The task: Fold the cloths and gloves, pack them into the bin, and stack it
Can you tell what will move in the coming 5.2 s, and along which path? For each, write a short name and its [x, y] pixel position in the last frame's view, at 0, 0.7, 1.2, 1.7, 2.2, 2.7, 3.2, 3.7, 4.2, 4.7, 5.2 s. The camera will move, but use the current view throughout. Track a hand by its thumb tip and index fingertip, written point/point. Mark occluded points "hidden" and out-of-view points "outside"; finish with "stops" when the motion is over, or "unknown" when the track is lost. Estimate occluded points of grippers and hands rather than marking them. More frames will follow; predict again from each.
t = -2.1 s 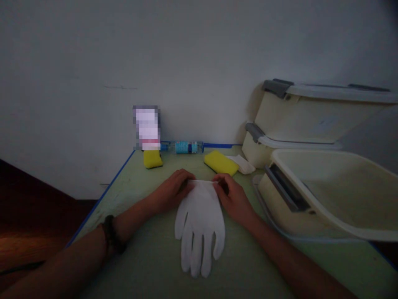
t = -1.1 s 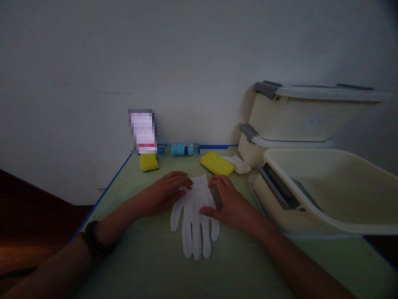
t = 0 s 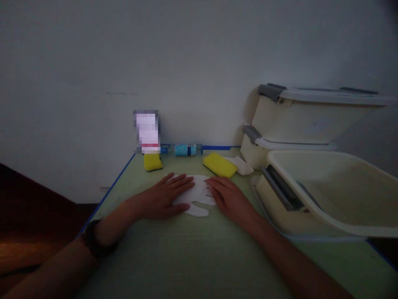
white cotton glove: [197, 193] [196, 202] [196, 203] [196, 203] [192, 195] [188, 191] [195, 187] [196, 189] [200, 191] [198, 192] [200, 200]
left hand: [187, 207]/[196, 185] [195, 200]/[201, 188] [193, 203]/[202, 187] unknown
right hand: [213, 190]/[205, 183] [210, 190]/[211, 191] [216, 184]/[212, 184] [215, 185]/[212, 184] [213, 188]/[210, 189] [199, 219]/[194, 204] [211, 203]/[204, 196] [204, 204]/[201, 204] [208, 201]/[205, 200] [208, 207]/[205, 206] [211, 194]/[210, 196]

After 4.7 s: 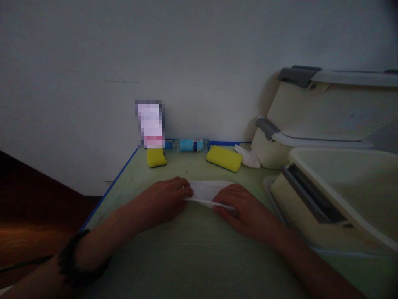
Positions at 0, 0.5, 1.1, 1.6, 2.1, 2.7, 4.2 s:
white cotton glove: [206, 192] [207, 201] [206, 204] [208, 207] [207, 206] [208, 200] [205, 201]
left hand: [183, 201]/[191, 199] [187, 199]/[189, 201] [189, 195]/[190, 198] [186, 194]/[187, 197] [185, 193]/[190, 194] [190, 202]/[202, 203] [198, 198]/[204, 190]
right hand: [217, 209]/[214, 208] [220, 195]/[219, 197] [221, 204]/[222, 199] [222, 202]/[223, 204] [223, 200]/[215, 197] [218, 213]/[209, 201] [222, 197]/[215, 190]

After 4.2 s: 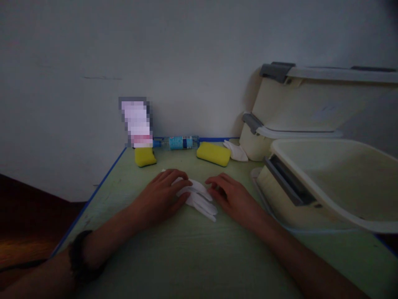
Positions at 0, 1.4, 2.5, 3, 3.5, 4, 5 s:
white cotton glove: [195, 196] [194, 194] [188, 202] [193, 199] [201, 199] [201, 204] [203, 202]
left hand: [188, 194]/[194, 186] [181, 186]/[184, 182] [183, 198]/[179, 203] [184, 189]/[189, 184] [189, 207]/[199, 207] [190, 209]/[195, 212] [190, 212]/[205, 209]
right hand: [211, 191]/[205, 185] [217, 188]/[208, 183] [212, 195]/[206, 190] [213, 186]/[209, 183] [219, 203]/[220, 200] [221, 208]/[220, 205] [221, 195]/[213, 192]

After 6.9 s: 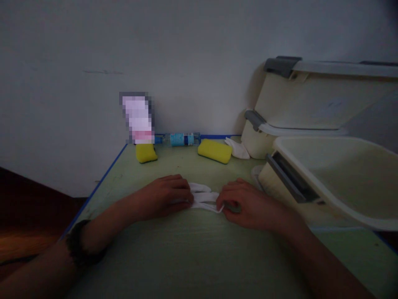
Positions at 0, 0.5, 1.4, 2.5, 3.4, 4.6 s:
white cotton glove: [200, 197] [200, 197] [187, 194] [200, 201] [201, 197] [194, 204]
left hand: [190, 204]/[193, 206] [190, 204]/[193, 205] [168, 194]/[170, 188] [185, 189]/[188, 187] [182, 183]/[182, 177] [192, 195]/[194, 185]
right hand: [227, 210]/[219, 213] [222, 206]/[224, 215] [204, 204]/[195, 201] [209, 200]/[205, 187] [212, 196]/[208, 195] [204, 198]/[204, 196]

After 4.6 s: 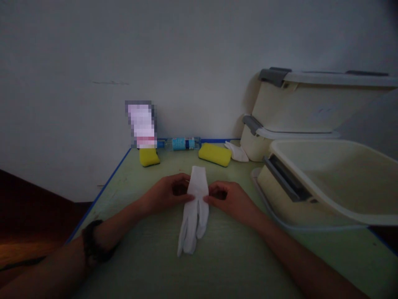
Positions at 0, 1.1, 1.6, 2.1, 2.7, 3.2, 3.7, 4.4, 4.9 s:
white cotton glove: [195, 206] [188, 223] [195, 221] [189, 222] [195, 221] [195, 221] [195, 220] [200, 213] [202, 197]
left hand: [193, 197]/[195, 187] [188, 201]/[190, 200] [188, 200]/[191, 202] [187, 201]/[190, 199] [184, 200]/[190, 203] [193, 207]/[191, 202] [196, 233]/[190, 206] [195, 209]/[192, 184] [195, 190]/[189, 180]
right hand: [205, 200]/[205, 198] [207, 209]/[195, 203] [211, 205]/[198, 210] [203, 211]/[195, 203] [212, 205]/[197, 211] [200, 216]/[199, 207] [202, 216]/[203, 196] [206, 206]/[209, 195] [214, 179]/[218, 174]

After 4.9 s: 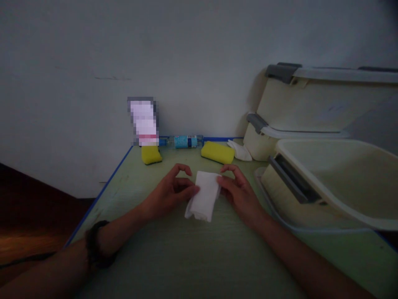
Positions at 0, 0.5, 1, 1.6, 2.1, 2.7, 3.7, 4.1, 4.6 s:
white cotton glove: [205, 196] [204, 189] [205, 186] [210, 184] [208, 186] [209, 187] [209, 188] [207, 185] [204, 184]
left hand: [198, 189]/[192, 178] [199, 193]/[193, 181] [199, 191]/[190, 176] [199, 193]/[198, 185] [199, 193]/[202, 193] [198, 193]/[193, 190] [202, 202]/[195, 194] [203, 197]/[207, 194] [204, 192]/[203, 199]
right hand: [218, 178]/[222, 173] [211, 185]/[219, 173] [211, 185]/[215, 169] [214, 180]/[211, 173] [213, 182]/[210, 173] [208, 190]/[208, 178] [207, 190]/[208, 179] [206, 188]/[205, 180] [209, 185]/[206, 184]

